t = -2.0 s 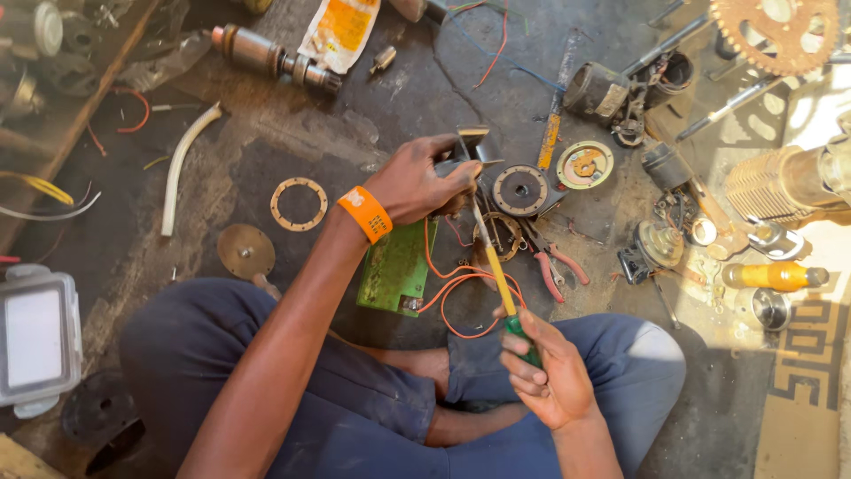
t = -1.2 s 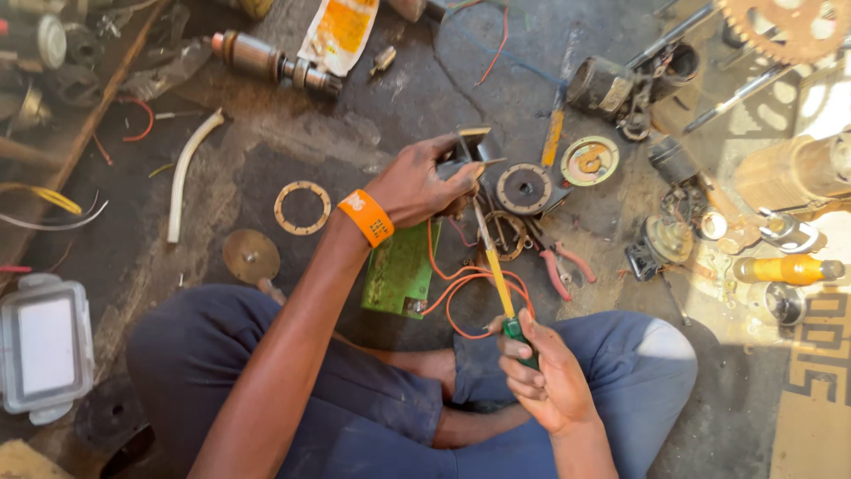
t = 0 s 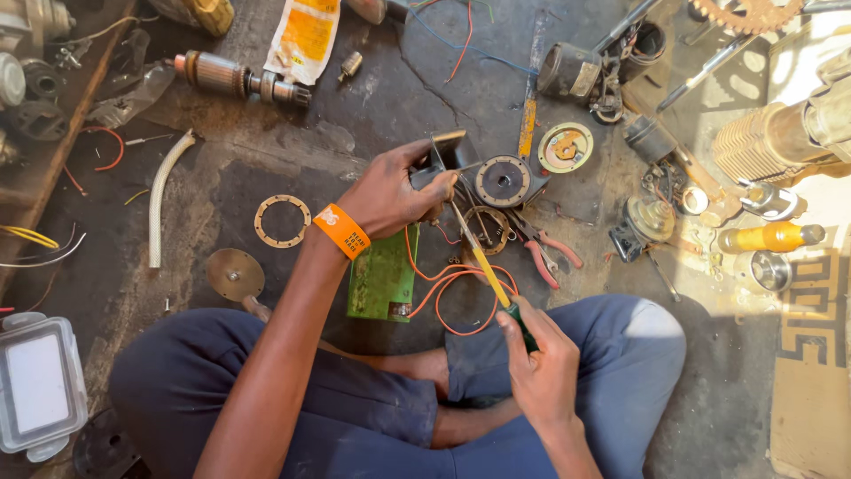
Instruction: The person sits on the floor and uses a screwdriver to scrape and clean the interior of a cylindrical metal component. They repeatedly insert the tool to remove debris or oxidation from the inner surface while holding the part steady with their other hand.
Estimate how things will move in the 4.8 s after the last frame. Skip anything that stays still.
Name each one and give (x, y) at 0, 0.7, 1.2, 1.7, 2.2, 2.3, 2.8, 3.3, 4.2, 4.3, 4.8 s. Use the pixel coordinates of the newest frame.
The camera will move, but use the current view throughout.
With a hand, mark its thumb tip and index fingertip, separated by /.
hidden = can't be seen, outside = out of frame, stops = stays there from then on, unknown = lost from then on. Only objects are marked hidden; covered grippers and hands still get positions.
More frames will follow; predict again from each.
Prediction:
screwdriver with green handle and yellow shaft: (495, 282) (477, 283) (492, 282) (492, 281) (494, 280) (495, 281) (486, 285) (499, 278) (558, 322) (591, 345) (515, 374)
rusty round metal horn with black flared mouth: (435, 177) (430, 172) (433, 170) (432, 170) (432, 169) (431, 169) (431, 171) (438, 166) (440, 224) (452, 308) (465, 413)
left hand: (451, 177)/(455, 159) (449, 170)/(446, 173) (449, 170)/(452, 170) (447, 167)/(444, 175) (448, 168)/(446, 174) (449, 169)/(448, 173) (452, 171)/(450, 160) (454, 171)/(455, 152) (447, 229)/(442, 207) (446, 297)/(455, 279) (478, 363)/(472, 349)
right hand: (504, 319)/(514, 296) (487, 324)/(473, 318) (499, 324)/(500, 300) (500, 323)/(502, 299) (504, 316)/(513, 292) (505, 318)/(514, 292) (515, 312)/(485, 313) (506, 318)/(507, 297) (575, 361)/(538, 356) (608, 375)/(571, 367) (529, 413)/(506, 408)

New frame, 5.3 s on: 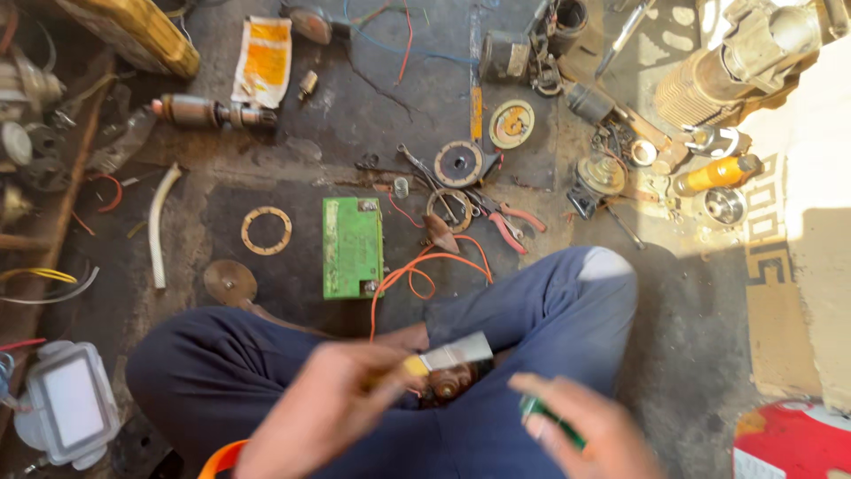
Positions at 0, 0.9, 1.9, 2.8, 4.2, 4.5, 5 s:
screwdriver with green handle and yellow shaft: (472, 383) (480, 425) (585, 337) (475, 183) (450, 204) stops
rusty round metal horn with black flared mouth: (448, 378) (448, 378) (467, 362) (349, 187) (357, 174) stops
left hand: (411, 384)/(408, 375) (486, 444)/(473, 437) (471, 391)/(453, 366) (375, 197)/(367, 186) (380, 159)/(372, 176) (361, 143)/(369, 160) (356, 163)/(359, 165)
right hand: (535, 425)/(520, 383) (521, 451)/(506, 434) (605, 365)/(580, 357) (493, 209)/(475, 211) (470, 227)/(455, 225) (479, 222)/(460, 220) (477, 224)/(460, 225)

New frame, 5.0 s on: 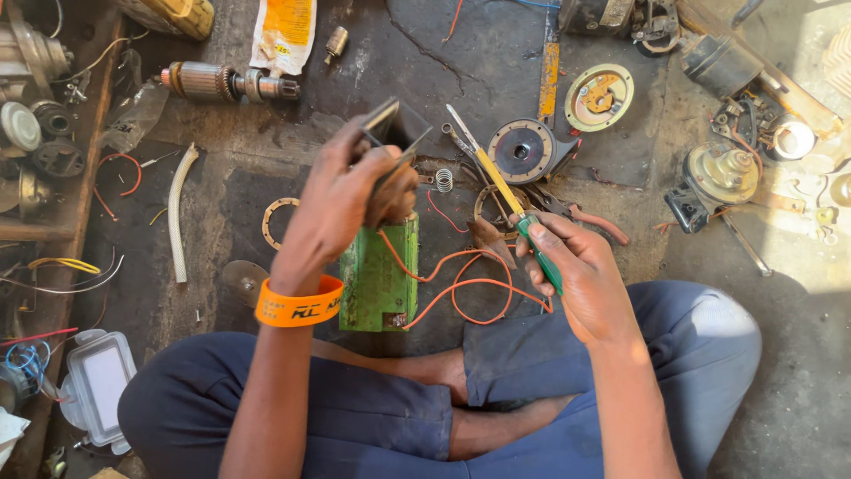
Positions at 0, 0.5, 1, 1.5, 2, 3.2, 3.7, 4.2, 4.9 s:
screwdriver with green handle and yellow shaft: (509, 198) (507, 197) (505, 200) (506, 199) (521, 192) (586, 264) (560, 259) (553, 264) (546, 258)
rusty round metal horn with black flared mouth: (390, 164) (415, 173) (408, 166) (403, 169) (424, 173) (449, 155) stops
left hand: (387, 153)/(392, 153) (440, 173)/(431, 161) (420, 165)/(425, 163) (407, 165)/(399, 135) (432, 157)/(443, 139) (451, 126)/(463, 118) (461, 123)/(472, 116) (459, 116)/(467, 108) (459, 118)/(465, 110)
right hand: (537, 230)/(515, 226) (531, 228)/(512, 225) (530, 231)/(510, 225) (532, 230)/(511, 225) (547, 224)/(527, 219) (611, 308)/(602, 278) (577, 301)/(581, 263) (568, 301)/(573, 264) (559, 295)/(565, 267)

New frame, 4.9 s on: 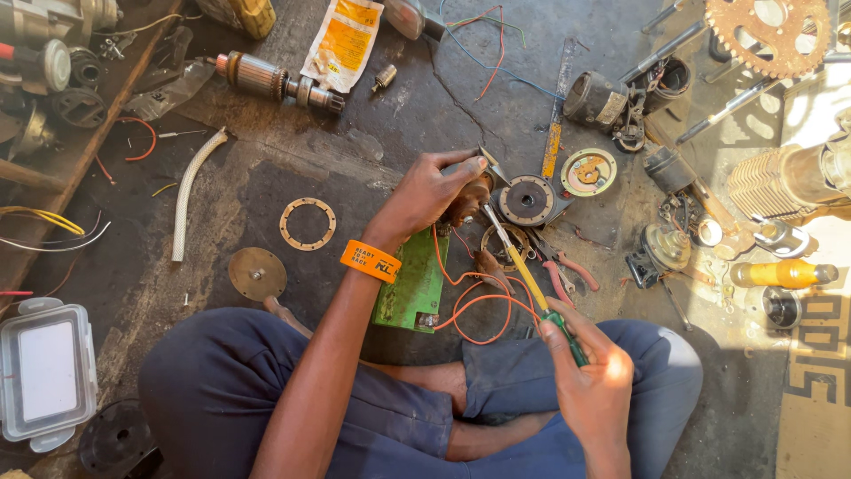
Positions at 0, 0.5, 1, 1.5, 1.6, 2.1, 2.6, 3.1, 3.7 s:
screwdriver with green handle and yellow shaft: (536, 291) (550, 287) (542, 304) (563, 298) (562, 294) (566, 293) (572, 301) (572, 305) (560, 311)
rusty round metal horn with black flared mouth: (468, 192) (473, 193) (474, 198) (488, 195) stops
left hand: (483, 163)/(480, 158) (489, 167)/(496, 181) (484, 175)/(493, 189) (507, 183)/(513, 186) (510, 181)/(512, 187) (497, 170)/(510, 175) (495, 177)/(503, 185) (505, 193)/(511, 178) (514, 203)/(518, 187)
right hand: (545, 324)/(550, 301) (568, 329)/(571, 297) (578, 334)/(557, 329) (572, 339)/(579, 315) (575, 336)/(582, 313) (581, 334)/(591, 309) (587, 342)/(594, 313) (587, 347)/(595, 317) (572, 346)/(579, 316)

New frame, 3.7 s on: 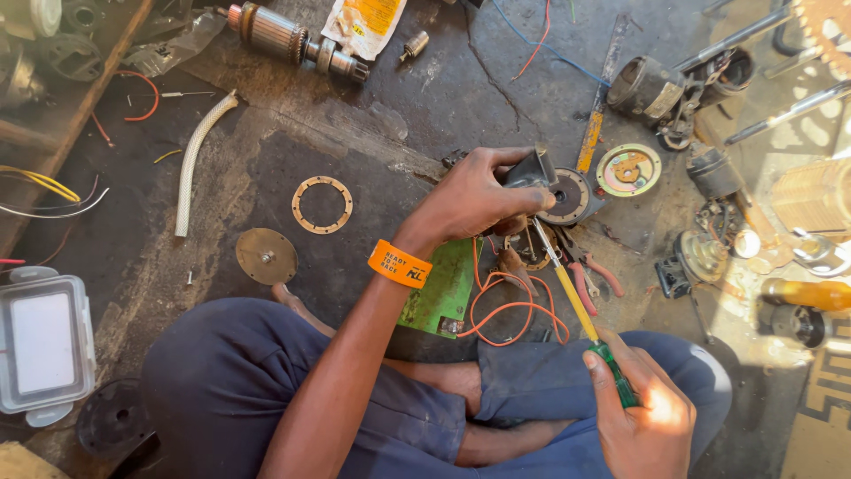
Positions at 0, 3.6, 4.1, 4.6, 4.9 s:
screwdriver with green handle and yellow shaft: (584, 317) hidden (526, 259) (525, 286) (523, 300)
rusty round metal horn with black flared mouth: (516, 190) (497, 192) (496, 193) (490, 195) (487, 198)
left hand: (550, 201)/(553, 182) (535, 184)/(511, 151) (538, 180)/(514, 148) (528, 182)/(528, 157) (521, 184)/(519, 157)

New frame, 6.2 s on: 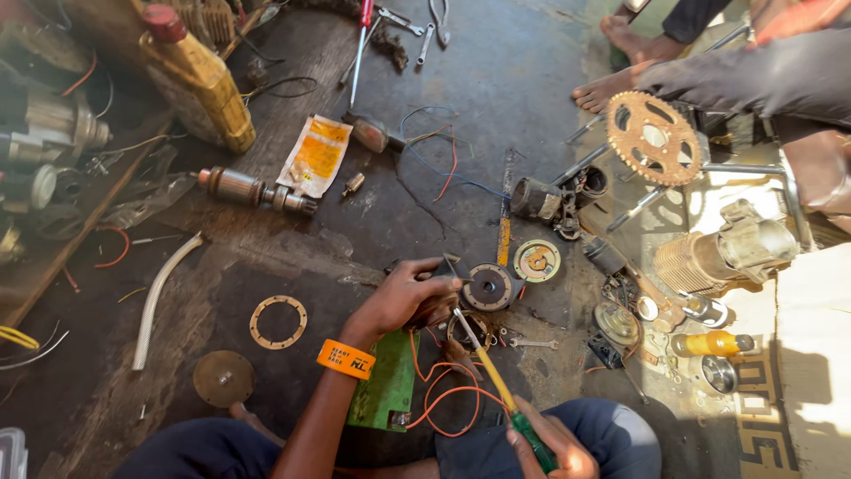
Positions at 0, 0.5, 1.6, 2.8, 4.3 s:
screwdriver with green handle and yellow shaft: (503, 389) (515, 380) (505, 392) (561, 427) (541, 450)
rusty round metal horn with black flared mouth: (436, 294) (438, 291) (438, 293) (450, 312) (392, 342)
left hand: (466, 278)/(455, 255) (466, 273)/(461, 263) (464, 271)/(466, 277) (463, 251)/(508, 303) (370, 298)/(369, 297)
right hand: (514, 432)/(520, 397) (525, 419)/(534, 382) (527, 435)/(512, 406) (577, 451)/(550, 420) (535, 474)/(523, 449)

